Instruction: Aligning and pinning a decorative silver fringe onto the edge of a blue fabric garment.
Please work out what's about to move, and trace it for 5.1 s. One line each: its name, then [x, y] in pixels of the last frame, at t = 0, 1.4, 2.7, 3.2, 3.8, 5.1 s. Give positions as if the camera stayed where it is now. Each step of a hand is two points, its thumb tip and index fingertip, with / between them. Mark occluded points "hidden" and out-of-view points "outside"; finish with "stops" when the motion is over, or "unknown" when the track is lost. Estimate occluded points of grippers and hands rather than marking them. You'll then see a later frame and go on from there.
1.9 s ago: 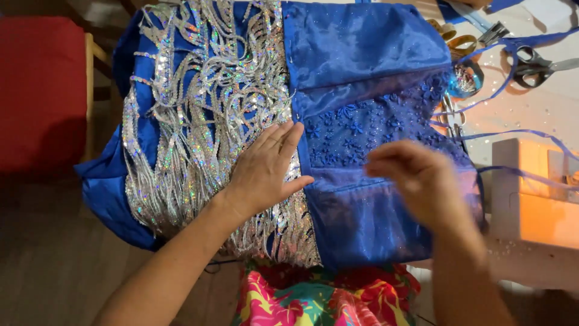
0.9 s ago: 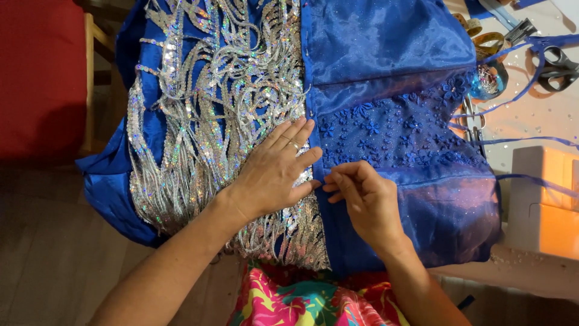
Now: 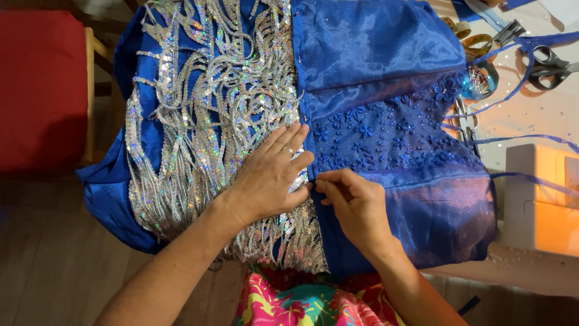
blue satin dress with silver sequin fringe: [304, 136] [304, 136] [306, 149] [310, 147] [317, 147] [317, 137]
left hand: [310, 184]/[311, 158] [300, 180]/[304, 150] [226, 158]/[223, 147] [271, 159]/[265, 142] [321, 160]/[288, 138] [322, 150]/[296, 138]
right hand: [322, 182]/[319, 179] [315, 198]/[303, 164] [318, 194]/[310, 162] [320, 193]/[312, 163] [323, 194]/[315, 165] [320, 194]/[332, 188]

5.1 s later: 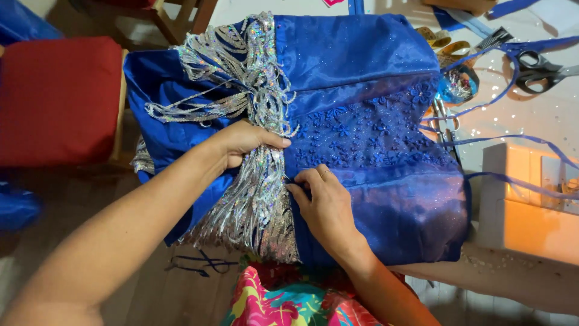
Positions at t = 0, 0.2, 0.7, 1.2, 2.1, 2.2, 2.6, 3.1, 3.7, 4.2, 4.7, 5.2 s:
left hand: [295, 148]/[278, 139] [297, 147]/[277, 140] [306, 151]/[287, 144] [306, 149]/[287, 143] [289, 149]/[289, 140] [304, 148]/[287, 142] [302, 148]/[284, 142] [304, 148]/[285, 145] [304, 148]/[283, 143] [302, 149]/[280, 141] [301, 148]/[278, 141] [296, 147]/[276, 139]
right hand: [289, 186]/[300, 182] [289, 184]/[296, 186] [303, 176]/[305, 171] [304, 172]/[304, 169] [281, 201]/[274, 200] [299, 182]/[297, 176] [295, 181]/[292, 179] [296, 179]/[292, 176] [292, 179]/[295, 172] [291, 175]/[297, 168] [291, 173]/[296, 170] [287, 171]/[286, 172]

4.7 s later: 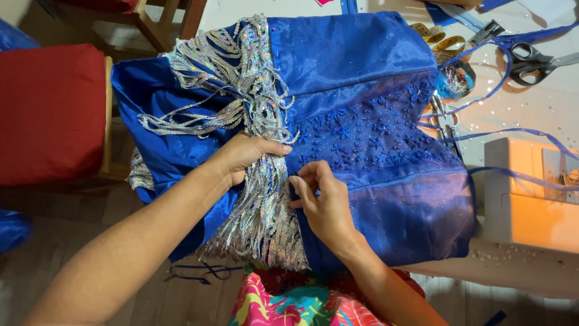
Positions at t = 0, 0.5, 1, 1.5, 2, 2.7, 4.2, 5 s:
right hand: [295, 180]/[300, 176] [291, 179]/[289, 179] [293, 182]/[292, 176] [282, 186]/[289, 177] [286, 186]/[297, 178] [291, 177]/[305, 190] [296, 182]/[297, 183] [297, 178]/[301, 184]

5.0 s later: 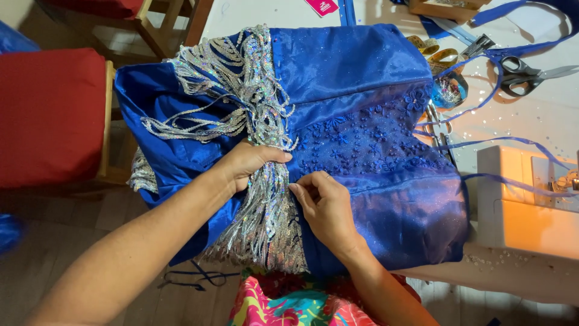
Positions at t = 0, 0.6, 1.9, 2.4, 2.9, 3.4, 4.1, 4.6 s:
left hand: [306, 163]/[283, 150] [300, 165]/[277, 153] [298, 167]/[281, 154] [303, 169]/[285, 155] [305, 169]/[288, 157] [296, 162]/[281, 151] [274, 148]/[266, 132] [218, 126]/[208, 121]
right hand: [296, 183]/[300, 189] [293, 185]/[298, 191] [295, 179]/[298, 188] [294, 180]/[299, 190] [288, 183]/[298, 188] [299, 185]/[301, 184] [292, 188]/[291, 167] [286, 177]/[287, 151]

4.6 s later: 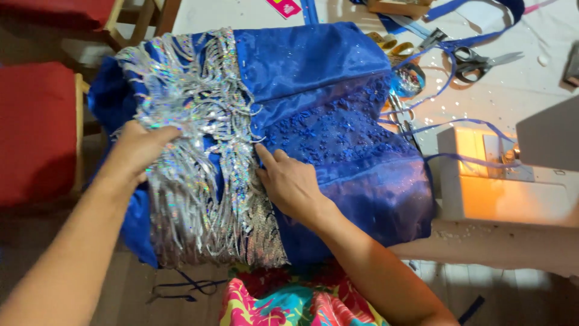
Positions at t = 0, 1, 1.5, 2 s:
blue satin dress with silver sequin fringe: [259, 147] [254, 155] [243, 159] [256, 94]
left hand: [188, 125]/[179, 122] [141, 196]/[142, 184] [66, 169]/[67, 150] outside
right hand: [259, 170]/[259, 146] [380, 141]/[402, 126] [418, 113]/[425, 112] [461, 11]/[479, 2]

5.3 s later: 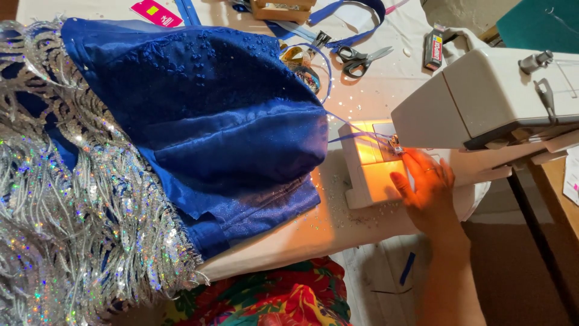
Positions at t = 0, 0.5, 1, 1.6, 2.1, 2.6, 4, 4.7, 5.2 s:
blue satin dress with silver sequin fringe: hidden [136, 158] [145, 166] [106, 161] [136, 186] [149, 192] [148, 183] stops
right hand: [392, 175]/[404, 157] [408, 166]/[423, 165] [338, 239]/[330, 210] [261, 169]/[245, 174] [280, 220]/[261, 225] [288, 225]/[270, 228] [225, 204]/[216, 178] stops

